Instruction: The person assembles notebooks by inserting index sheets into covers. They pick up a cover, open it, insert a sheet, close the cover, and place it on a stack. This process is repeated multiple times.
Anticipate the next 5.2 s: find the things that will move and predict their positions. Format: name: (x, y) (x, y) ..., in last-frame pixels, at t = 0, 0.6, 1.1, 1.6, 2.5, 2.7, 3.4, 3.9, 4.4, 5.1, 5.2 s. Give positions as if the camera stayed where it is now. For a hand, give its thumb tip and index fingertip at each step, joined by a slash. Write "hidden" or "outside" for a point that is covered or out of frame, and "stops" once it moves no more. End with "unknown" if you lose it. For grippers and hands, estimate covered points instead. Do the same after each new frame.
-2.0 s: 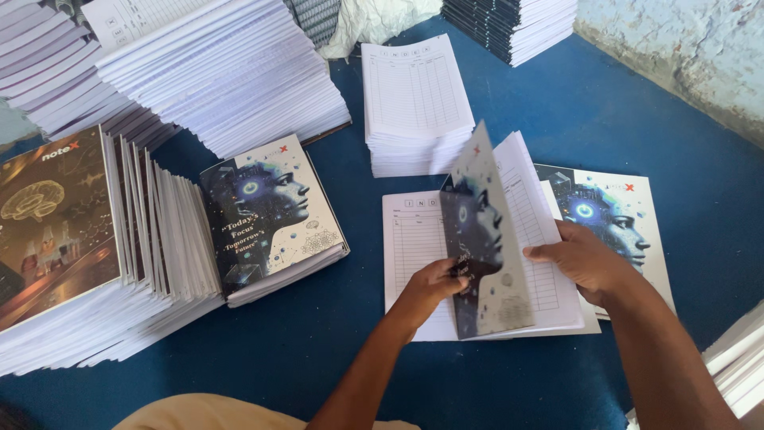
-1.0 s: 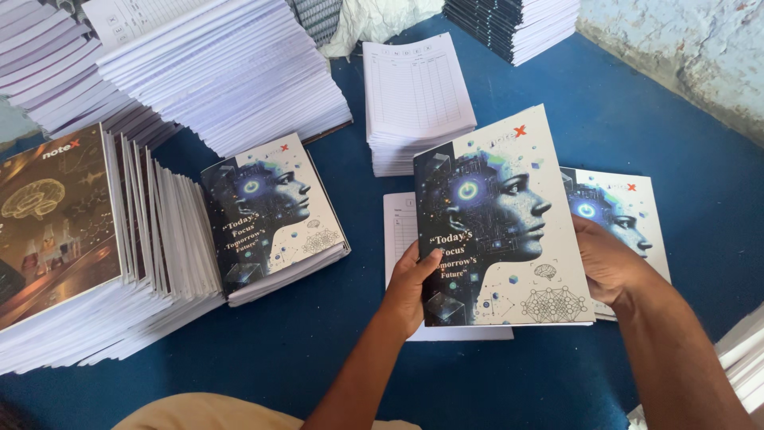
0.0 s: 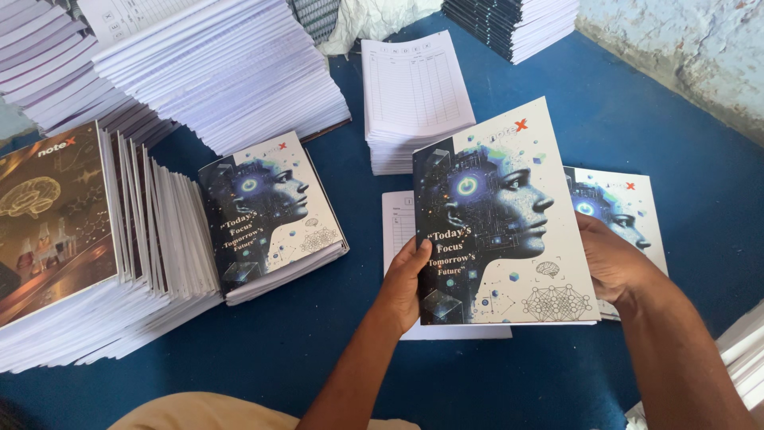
notebook cover with blue robot face: (504, 220) (502, 218) (504, 218) (503, 218) (489, 220) (487, 222) (481, 221) (481, 219) (496, 200) (475, 209) (463, 199)
left hand: (433, 240)/(445, 236) (425, 237)/(441, 232) (426, 238)/(442, 232) (427, 238)/(442, 232) (435, 243)/(434, 226) (433, 242)/(432, 224) (428, 240)/(428, 224) (416, 233)/(431, 229) (432, 260)/(452, 258) (449, 284)/(455, 284) (442, 279)/(449, 278)
right hand: (540, 227)/(525, 219) (543, 229)/(526, 221) (543, 230)/(528, 218) (542, 228)/(525, 219) (534, 232)/(524, 223) (560, 191)/(534, 217) (524, 217)/(540, 192) (524, 217)/(525, 198) (537, 205)/(538, 188) (517, 218)/(516, 204) (514, 214)/(508, 206)

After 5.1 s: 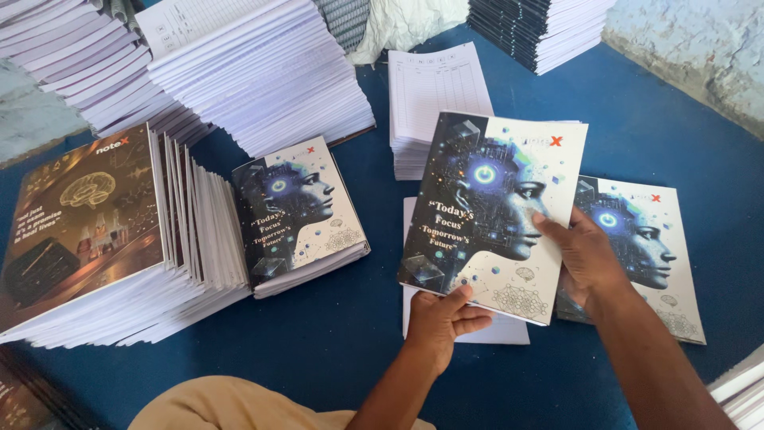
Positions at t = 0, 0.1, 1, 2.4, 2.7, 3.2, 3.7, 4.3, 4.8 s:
notebook cover with blue robot face: (495, 211) (484, 201) (303, 170) (292, 205) (291, 207) (294, 209) stops
left hand: (469, 284)/(475, 284) (462, 278)/(468, 278) (319, 233)/(321, 231) (300, 257)/(298, 257) (301, 256)/(302, 260) (309, 262)/(311, 279) (321, 249)/(333, 282) (428, 263)/(425, 282) (440, 268)/(437, 269)
right hand: (537, 221)/(536, 207) (534, 216)/(529, 209) (505, 249)/(501, 249) (504, 251)/(505, 248) (505, 250)/(505, 247) (507, 250)/(509, 246) (521, 248)/(533, 237) (544, 243)/(564, 222) (539, 271)/(598, 256)

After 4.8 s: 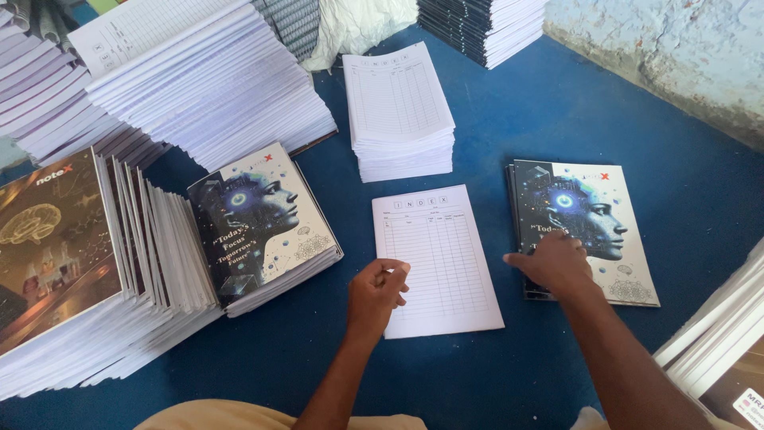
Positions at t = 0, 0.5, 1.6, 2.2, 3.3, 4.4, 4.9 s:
notebook cover with blue robot face: (581, 231) (580, 230) (536, 254) (503, 258) (496, 255) (499, 246) (501, 245)
left hand: (408, 268)/(405, 269) (413, 272)/(411, 272) (441, 298)/(432, 283) (438, 287)/(457, 287) (449, 319)/(434, 278) (454, 326)/(431, 280) (465, 324)/(445, 290)
right hand: (505, 261)/(559, 240) (521, 276)/(540, 262) (480, 289)/(499, 287) (451, 295)/(468, 291) (510, 266)/(541, 255) (541, 225)/(558, 204) (539, 204)/(537, 199)

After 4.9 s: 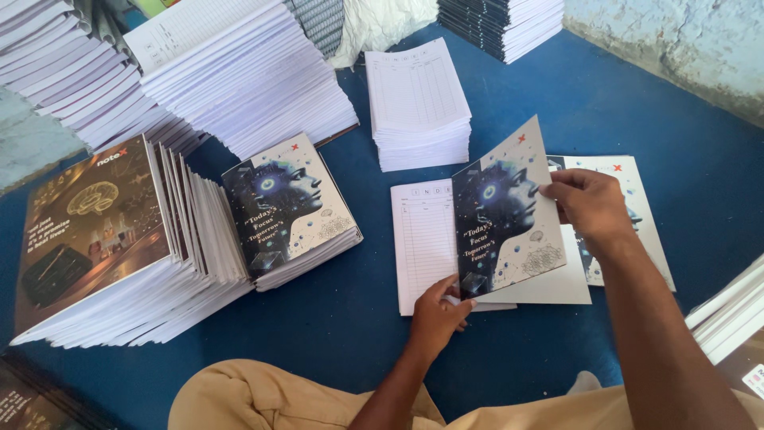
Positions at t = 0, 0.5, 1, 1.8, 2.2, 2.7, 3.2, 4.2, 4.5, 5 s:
notebook cover with blue robot face: (507, 225) (488, 234) (483, 236) (462, 236) (461, 242) (459, 249) (457, 250) (459, 251) (458, 254) (451, 257)
left hand: (474, 302)/(456, 272) (478, 302)/(466, 281) (478, 300)/(469, 293) (465, 306)/(462, 304) (450, 305)/(460, 310) (455, 311)/(470, 326) (456, 289)/(452, 270) (444, 263)/(436, 255) (436, 223)/(432, 221) (373, 153)/(376, 162)
right hand: (545, 186)/(545, 181) (499, 188)/(485, 190) (459, 224)/(470, 220) (449, 279)/(467, 240) (450, 288)/(468, 248) (451, 297)/(464, 253) (456, 293)/(463, 256) (457, 296)/(463, 261) stops

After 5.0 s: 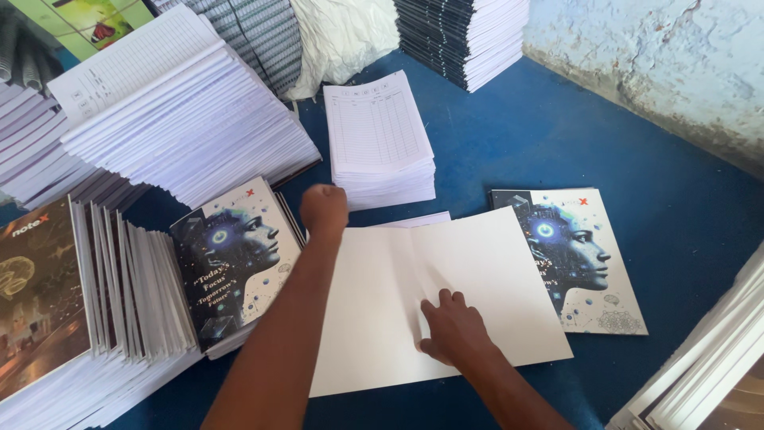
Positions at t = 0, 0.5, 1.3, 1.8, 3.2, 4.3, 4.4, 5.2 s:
white index sheets: (377, 123) (376, 123) (380, 140) (383, 162) (405, 206) (437, 257) (437, 259) (497, 258)
left hand: (334, 187)/(337, 195) (341, 167)/(332, 177) (363, 184)/(348, 190) (369, 214)/(370, 222) (393, 265)/(394, 252) (405, 330)/(409, 309) (405, 330)/(411, 309) (423, 343)/(423, 316)
right hand: (422, 351)/(428, 306) (421, 349)/(427, 306) (422, 351)/(427, 310) (420, 349)/(426, 311) (424, 326)/(431, 296) (470, 276)/(479, 258) (468, 293)/(477, 260) (528, 292)/(536, 261)

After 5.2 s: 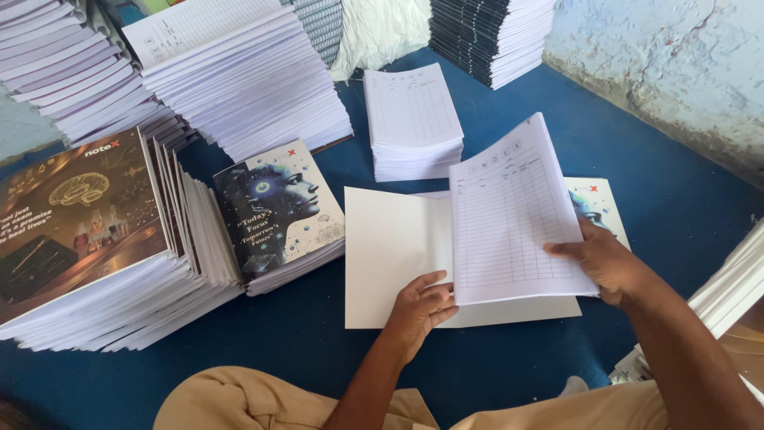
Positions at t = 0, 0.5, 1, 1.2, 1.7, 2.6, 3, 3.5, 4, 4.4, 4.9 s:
notebook cover with blue robot face: (448, 259) (448, 259) (449, 261) (446, 260) (440, 255) (427, 254) (423, 251) (432, 234) (471, 231) (466, 228) (458, 218)
white index sheets: (518, 219) (518, 226) (507, 235) (503, 235) (497, 237) (485, 239) (480, 239) (482, 240) (508, 247) hidden hidden
left hand: (449, 292)/(445, 275) (410, 270)/(411, 254) (350, 267)/(338, 252) (353, 275)/(336, 267) (356, 267)/(352, 255) (369, 253)/(368, 240) (380, 258)/(401, 261) (418, 271)/(425, 266) (437, 295)/(437, 274) (421, 278)/(417, 259) (405, 263)/(407, 247)
right hand: (544, 247)/(548, 228) (547, 253)/(550, 232) (536, 256)/(535, 239) (534, 256)/(532, 239) (525, 256)/(524, 244) (511, 259)/(511, 242) (507, 260)/(507, 241) (500, 260)/(497, 244) (496, 254)/(493, 241) (496, 249)/(489, 234) (501, 249)/(492, 233)

